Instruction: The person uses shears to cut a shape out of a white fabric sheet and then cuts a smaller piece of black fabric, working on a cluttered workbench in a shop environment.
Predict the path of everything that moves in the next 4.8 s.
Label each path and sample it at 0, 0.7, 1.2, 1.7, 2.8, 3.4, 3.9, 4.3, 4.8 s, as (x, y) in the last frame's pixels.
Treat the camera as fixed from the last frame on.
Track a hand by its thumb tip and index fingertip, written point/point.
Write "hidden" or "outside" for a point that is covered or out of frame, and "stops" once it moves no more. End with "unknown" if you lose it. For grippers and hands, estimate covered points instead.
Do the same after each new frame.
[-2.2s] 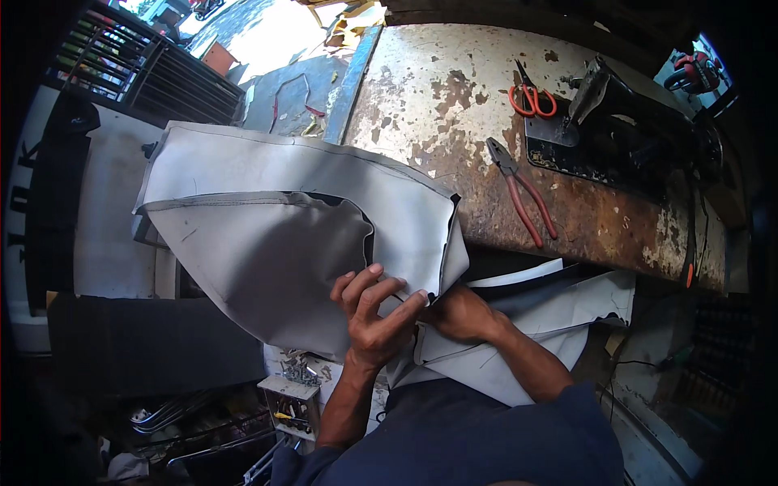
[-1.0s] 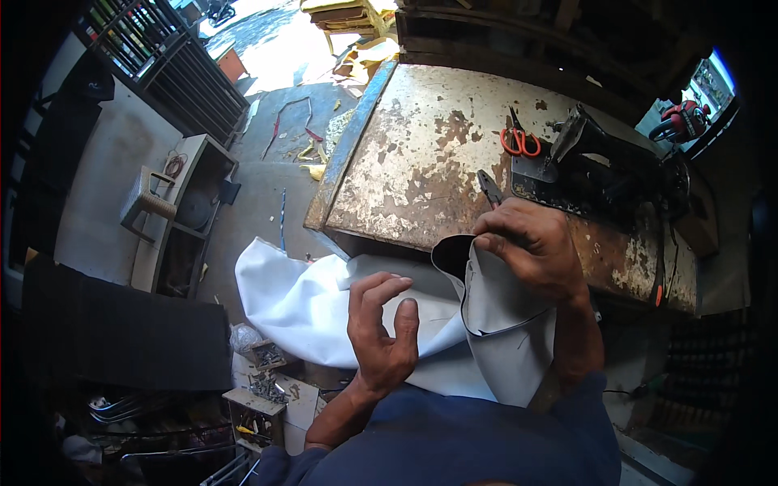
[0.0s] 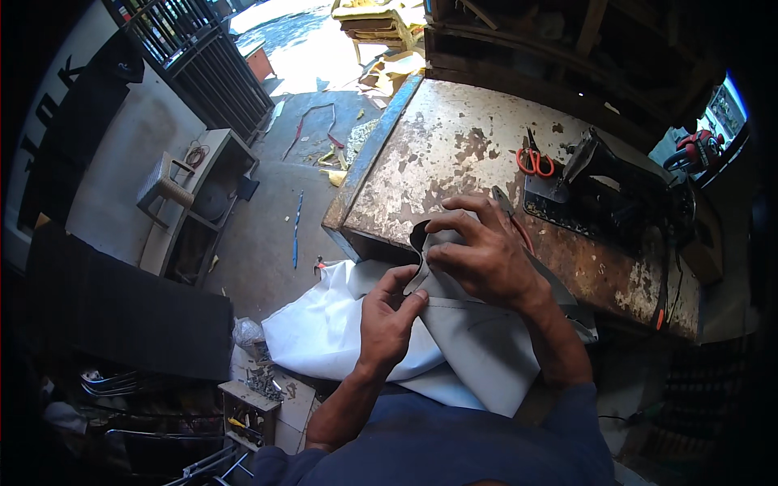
white and black sewn vinyl cover: (447, 328) (441, 331) (456, 326) (467, 332) (448, 342) (450, 328) (456, 320) (458, 337) (444, 340)
left hand: (424, 293)/(421, 271) (415, 294)/(411, 271) (443, 300)/(430, 286) (429, 291)/(421, 281) (426, 325)/(436, 314) (429, 292)/(438, 280) (441, 272)/(443, 250) (454, 310)/(446, 293) (423, 317)/(426, 302)
right hand: (441, 264)/(439, 257) (450, 310)/(456, 293) (508, 261)/(509, 257) (512, 223)/(518, 213) (445, 296)/(445, 279) (478, 305)/(482, 284) (483, 301)/(481, 293) (468, 324)/(468, 305) (454, 306)/(452, 289)

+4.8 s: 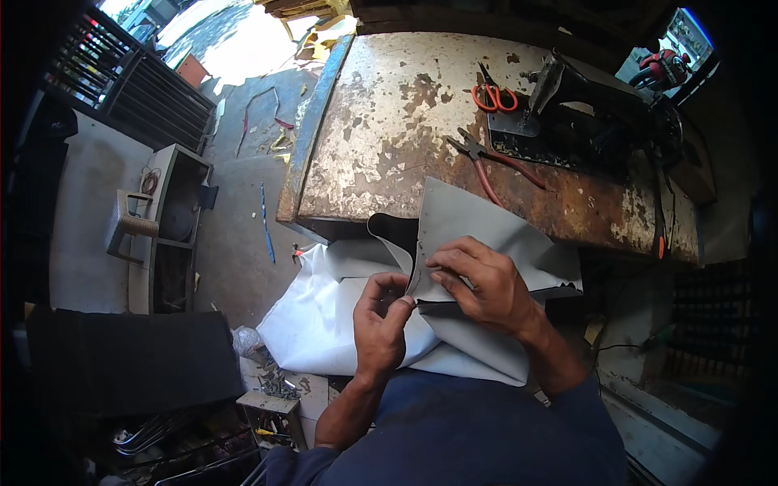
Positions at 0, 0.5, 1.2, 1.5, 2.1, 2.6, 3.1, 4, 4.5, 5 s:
left hand: (407, 298)/(407, 279) (408, 300)/(407, 272) (413, 297)/(407, 259) (413, 300)/(409, 255) (414, 299)/(414, 251) (421, 285)/(420, 273) (415, 274)/(413, 267) (408, 274)/(407, 265) (413, 273)/(408, 266) (421, 291)/(418, 283)
right hand: (438, 280)/(431, 262) (436, 292)/(427, 276) (449, 287)/(445, 276) (445, 286)/(437, 275) (457, 299)/(458, 291) (462, 287)/(459, 287) (451, 283)/(450, 275) (468, 253)/(461, 244) (443, 281)/(445, 274) (426, 281)/(428, 273)

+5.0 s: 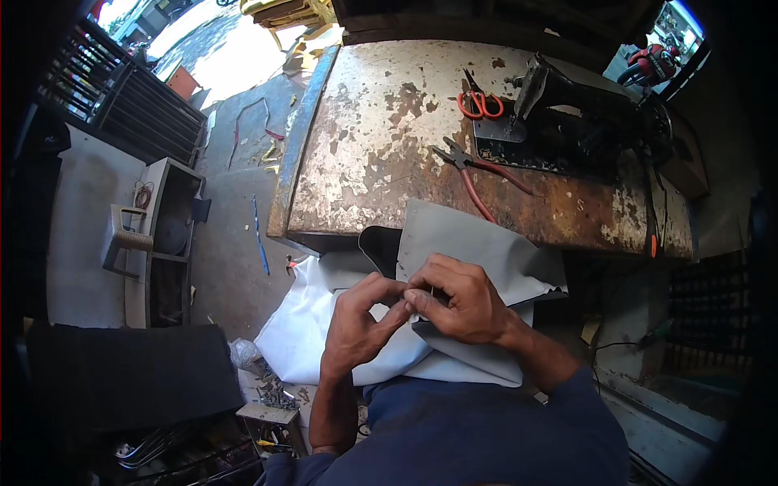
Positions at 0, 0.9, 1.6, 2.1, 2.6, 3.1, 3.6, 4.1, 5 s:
white and black sewn vinyl cover: (419, 334) (414, 317) (404, 319) (404, 321) (411, 321) (415, 323) (423, 323) (423, 320) (432, 308)
orange-handled scissors: (477, 97) (468, 103) (437, 313) (471, 228) (514, 137) (514, 137) (514, 137) (514, 137) (542, 158)
left hand: (409, 302)/(406, 294) (385, 290)/(386, 282) (372, 279)/(374, 272) (360, 274)/(362, 265) (369, 285)/(367, 280) (408, 303)/(403, 284) (414, 296)/(411, 283) (414, 292)/(409, 287) (423, 288)/(425, 272)
right hand: (413, 292)/(415, 284) (472, 118)/(484, 105) (428, 333)/(454, 301) (464, 245)/(484, 223) (407, 293)/(401, 279) (432, 269)/(419, 263) (419, 285)/(427, 276) (432, 267)/(431, 264) (546, 169)/(547, 147)

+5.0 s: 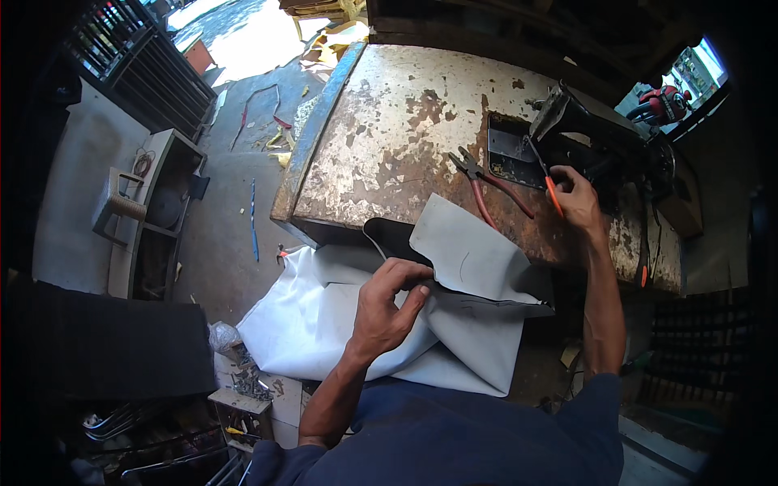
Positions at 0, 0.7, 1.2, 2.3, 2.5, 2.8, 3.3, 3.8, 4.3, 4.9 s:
white and black sewn vinyl cover: (432, 310) (431, 318) (435, 319) (433, 311) (434, 307) (442, 308) (443, 312) (439, 310) (445, 314) (448, 313)
orange-handled scissors: (547, 180) (499, 321) (480, 313) (550, 187) stops
left hand: (422, 290)/(426, 274) (441, 285)/(439, 267) (440, 284)/(416, 250) (419, 265)/(420, 260) (391, 234)/(390, 233) (420, 273)/(418, 256) (430, 282)/(439, 270) (428, 277)/(434, 264) (423, 293)/(426, 281) (438, 324)/(441, 316)
right hand: (550, 191)/(553, 170) (483, 343)/(491, 312) (461, 337)/(468, 295) (449, 273)/(446, 268) (456, 264)/(453, 266) (460, 263)/(454, 264) (455, 265)/(447, 264) (454, 266)/(445, 266) (448, 267)/(442, 265) (448, 257)/(445, 256)

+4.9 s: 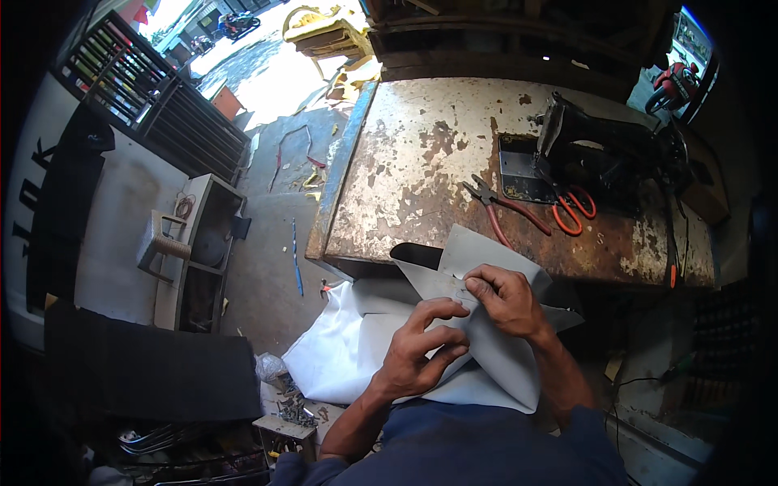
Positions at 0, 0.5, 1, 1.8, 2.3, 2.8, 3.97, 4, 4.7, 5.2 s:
white and black sewn vinyl cover: (468, 334) (443, 336) (445, 334) (462, 338) (471, 343) (457, 335) (450, 344) (450, 343) (453, 340) (458, 338)
left hand: (460, 345)/(462, 338) (448, 282)/(445, 277) (443, 281)/(440, 281) (470, 290)/(464, 289) (459, 281)/(454, 281) (421, 292)/(420, 290) (442, 324)/(440, 329) (443, 323)/(441, 329) (440, 317)/(438, 321) (442, 322)/(444, 318)
right hand: (470, 282)/(468, 280) (480, 290)/(479, 272) (479, 287)/(486, 283) (501, 317)/(506, 313) (488, 370)/(508, 383) (491, 310)/(495, 283) (466, 332)/(467, 323) (466, 331)/(467, 322) (500, 303)/(498, 302) (500, 326)/(503, 318)

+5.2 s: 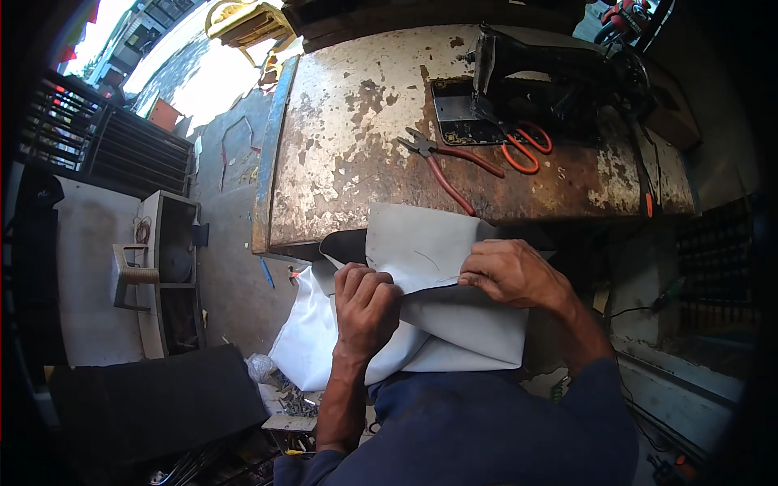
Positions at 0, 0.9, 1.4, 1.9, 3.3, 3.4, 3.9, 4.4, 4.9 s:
white and black sewn vinyl cover: (419, 306) (415, 308) (407, 317) (402, 315) (401, 319) (396, 317) (411, 323) (413, 312) (422, 319)
left hand: (400, 292)/(399, 289) (356, 301)/(348, 304) (374, 294)/(368, 294) (367, 294)/(365, 295) (366, 307)/(358, 292) (361, 307)/(346, 281) (401, 318)/(378, 310) (400, 334)/(398, 322) (420, 294)/(413, 268)
right hand: (462, 285)/(465, 276) (609, 205)/(605, 214) (426, 275)/(417, 259) (431, 269)/(428, 258) (416, 291)/(410, 275) (421, 289)/(421, 277) (399, 285)/(413, 293) (436, 237)/(435, 219) (434, 283)/(421, 261)

